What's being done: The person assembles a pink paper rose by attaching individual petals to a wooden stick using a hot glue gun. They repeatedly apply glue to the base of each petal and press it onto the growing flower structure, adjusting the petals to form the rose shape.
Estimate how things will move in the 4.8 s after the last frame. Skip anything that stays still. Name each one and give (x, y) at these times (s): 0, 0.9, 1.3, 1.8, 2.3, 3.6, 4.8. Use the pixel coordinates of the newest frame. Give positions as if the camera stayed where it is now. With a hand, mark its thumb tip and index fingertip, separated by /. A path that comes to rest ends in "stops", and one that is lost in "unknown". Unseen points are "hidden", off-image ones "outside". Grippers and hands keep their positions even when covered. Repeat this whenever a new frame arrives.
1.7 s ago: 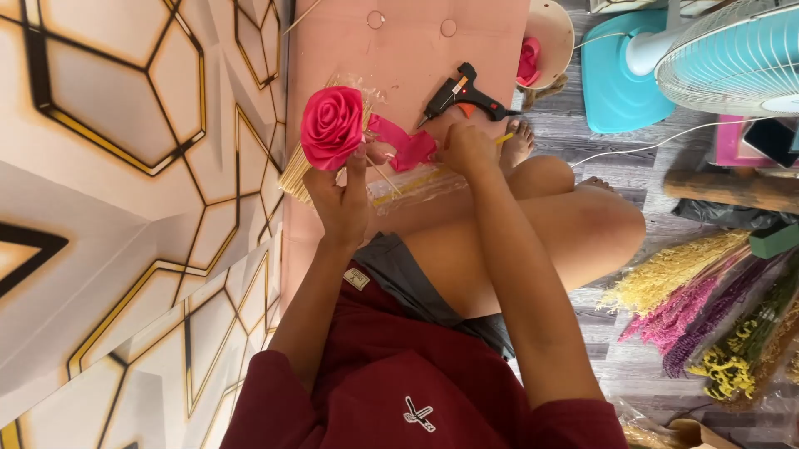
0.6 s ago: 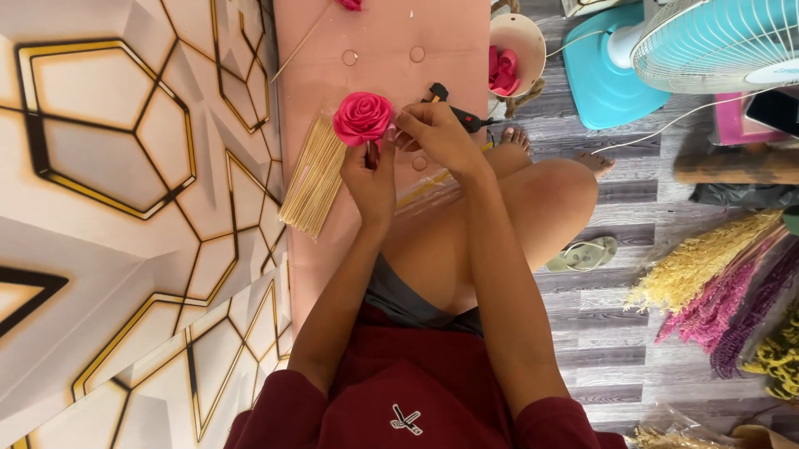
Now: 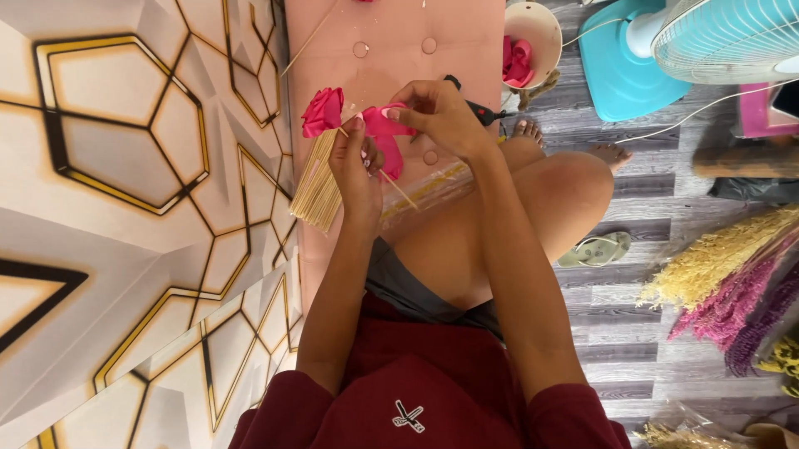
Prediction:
pink rose on a wooden stick: (323, 112) (325, 107) (320, 108) (360, 102) (343, 99) (273, 102) (314, 107)
black hot glue gun: (468, 106) (468, 106) (468, 106) hidden hidden (440, 109) (447, 68)
pink petal: (385, 122) (386, 107) (388, 103) (394, 141) (410, 135) (347, 117) (354, 122)
left hand: (361, 122)/(364, 125) (367, 129)/(368, 126) (348, 125)/(365, 117) (391, 136)/(395, 148) (406, 142)/(404, 122) (332, 116)/(324, 106) (347, 124)/(333, 140)
right hand: (385, 112)/(387, 115) (405, 94)/(403, 82) (410, 96)/(407, 82) (408, 118)/(419, 129) (423, 117)/(433, 120) (460, 131)/(469, 108) (441, 87)/(461, 85)

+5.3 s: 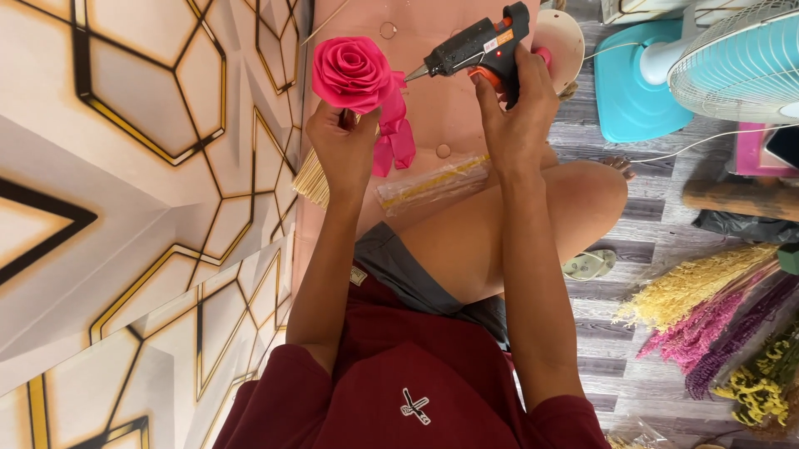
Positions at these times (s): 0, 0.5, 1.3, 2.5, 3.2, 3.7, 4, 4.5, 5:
pink rose on a wooden stick: (351, 74) (348, 71) (325, 74) (381, 78) (380, 80) (383, 80) (386, 80) (387, 79) (371, 75)
black hot glue gun: (483, 50) (479, 50) (465, 95) (493, 74) stops
pink petal: (392, 100) (389, 97) (401, 113) (440, 123) (445, 132) (443, 132) (442, 128) (444, 127) (439, 120)
left hand: (379, 102)/(370, 107) (377, 97)/(366, 109) (382, 96)/(386, 93) (424, 112)/(419, 120) (434, 116)/(428, 104) (427, 120)/(423, 104) (425, 112)/(422, 109) (439, 111)/(433, 114) (427, 106)/(424, 113)
right hand: (479, 73)/(507, 45) (477, 74)/(503, 41) (466, 113)/(490, 94) (445, 103)/(444, 89) (441, 112)/(441, 100) (437, 116)/(441, 106) (436, 113)/(438, 102) (442, 106)/(445, 92) (436, 108)/(443, 89)

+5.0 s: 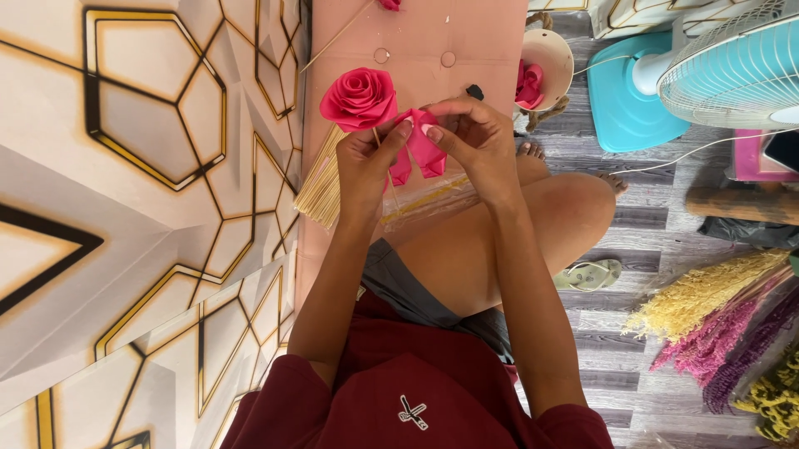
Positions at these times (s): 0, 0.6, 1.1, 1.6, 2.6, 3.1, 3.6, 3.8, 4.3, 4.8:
pink rose on a wooden stick: (358, 100) (380, 108) (388, 108) (385, 108) (388, 109) (388, 109) (387, 109) (378, 106) stops
pink petal: (424, 140) (439, 144) (446, 143) (439, 144) (438, 147) (439, 158) (434, 162) (432, 158) stops
left hand: (412, 127)/(411, 134) (429, 134)/(418, 148) (427, 136)/(426, 135) (419, 137)/(408, 156) (414, 142)/(407, 157) (419, 143)/(411, 158) (416, 148)/(413, 154) (414, 142)/(416, 146) (414, 135)/(425, 131) (419, 141)/(413, 153)
right hand: (421, 129)/(427, 111) (428, 119)/(433, 109) (441, 118)/(445, 108) (438, 118)/(435, 108) (440, 121)/(434, 115) (435, 131)/(427, 123) (438, 134)/(433, 130) (435, 134)/(432, 125) stops

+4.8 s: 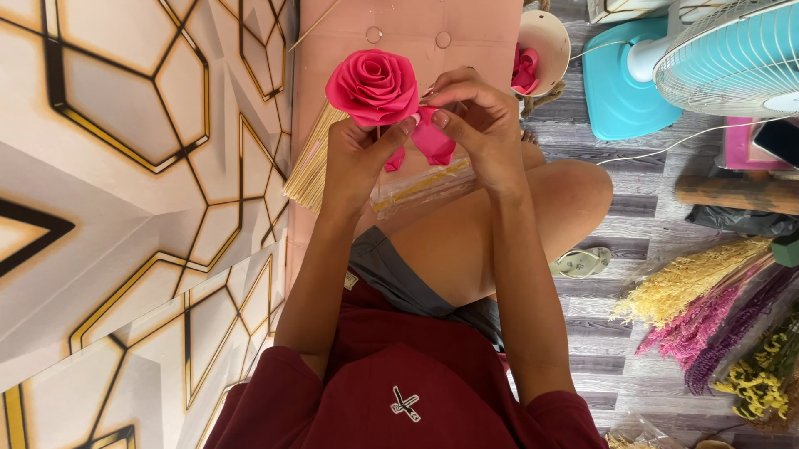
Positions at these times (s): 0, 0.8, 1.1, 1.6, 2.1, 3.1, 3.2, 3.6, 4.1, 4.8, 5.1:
pink rose on a wooden stick: (372, 87) (373, 94) (381, 96) (374, 82) (380, 70) (374, 73) (376, 73) (377, 71) (381, 77) (391, 80) (391, 83)
pink petal: (432, 135) (429, 139) (435, 139) (438, 126) (445, 113) (437, 115) (437, 116) (436, 116) (438, 118) (442, 121) (445, 122)
left hand: (415, 122)/(409, 135) (405, 131)/(389, 150) (409, 136)/(389, 156) (416, 117)/(417, 119) (429, 106)/(436, 102) (431, 101)/(426, 84) (432, 100)/(428, 83) (432, 101)/(426, 82) (435, 105)/(428, 89) (435, 109)/(414, 140) (437, 107)/(433, 110)
right hand: (430, 112)/(431, 104) (429, 117)/(416, 116) (433, 114)/(422, 116) (438, 106)/(433, 96) (452, 93)/(451, 78) (449, 96)/(452, 78) stops

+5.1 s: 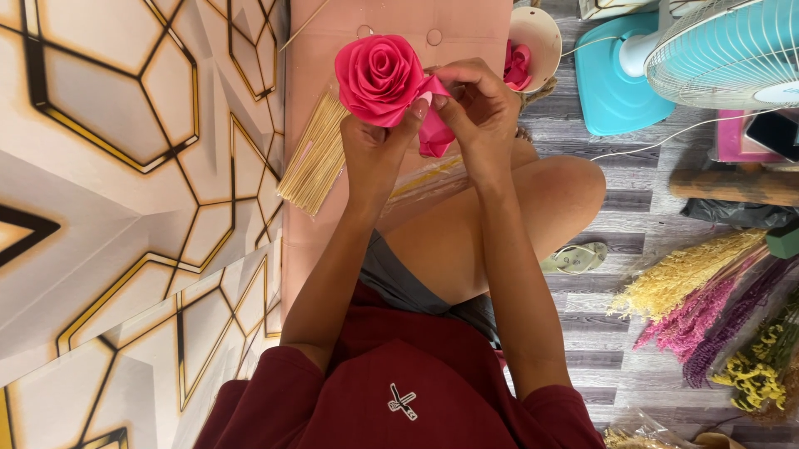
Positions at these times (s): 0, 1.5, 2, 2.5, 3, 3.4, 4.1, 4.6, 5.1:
pink rose on a wooden stick: (378, 80) (376, 94) (381, 93) (361, 90) (370, 83) (347, 83) (331, 90) (330, 113) (320, 124)
pink petal: (433, 118) (428, 127) (433, 125) (425, 119) (423, 123) (429, 99) (405, 96) (403, 121) (424, 116)
left hand: (425, 103)/(422, 107) (423, 115)/(401, 90) (413, 118)/(408, 124) (412, 106)/(393, 93) (405, 107)/(409, 115) (408, 114)/(405, 112) (383, 118)/(385, 111) (380, 140)/(369, 118) (388, 135)/(363, 119)
right hand: (432, 91)/(435, 75) (429, 93)/(432, 90) (433, 88)/(437, 85) (425, 94)/(427, 92) (424, 94)/(420, 94) (437, 82)/(433, 76) (450, 92)/(452, 55) (413, 120)/(410, 94) (431, 115)/(433, 96)

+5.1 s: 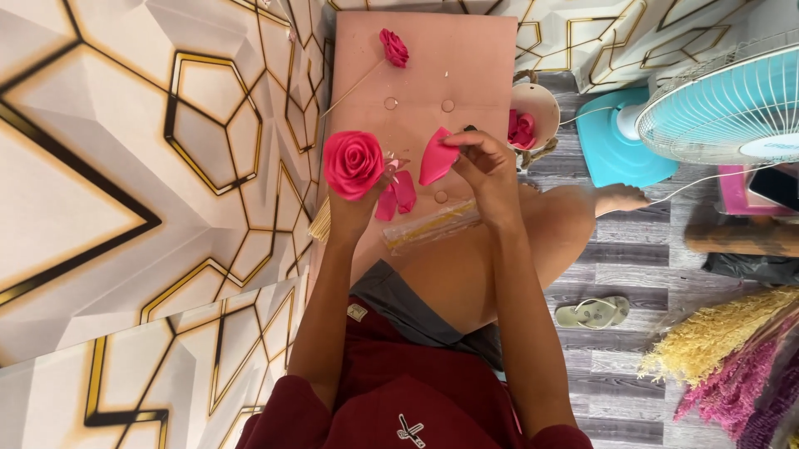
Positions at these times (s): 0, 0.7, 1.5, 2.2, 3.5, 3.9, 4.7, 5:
pink rose on a wooden stick: (353, 163) (379, 186) (389, 181) (400, 184) (360, 165) (358, 166) (384, 183) (398, 179)
pink petal: (437, 156) (430, 170) (424, 172) (419, 164) (440, 147) (429, 146) (440, 153) (429, 164)
left hand: (408, 172)/(388, 160) (412, 177)/(391, 166) (415, 176)/(399, 170) (418, 176)/(408, 174) (403, 163)/(408, 165) (414, 167)/(411, 165) (424, 174)/(421, 170) (429, 169)/(424, 167)
right hand: (443, 155)/(444, 141) (447, 172)/(432, 151) (423, 177)/(428, 146) (432, 177)/(427, 149) (456, 158)/(450, 151) (445, 157)/(444, 147) (432, 166)/(450, 128) (429, 171)/(434, 145)

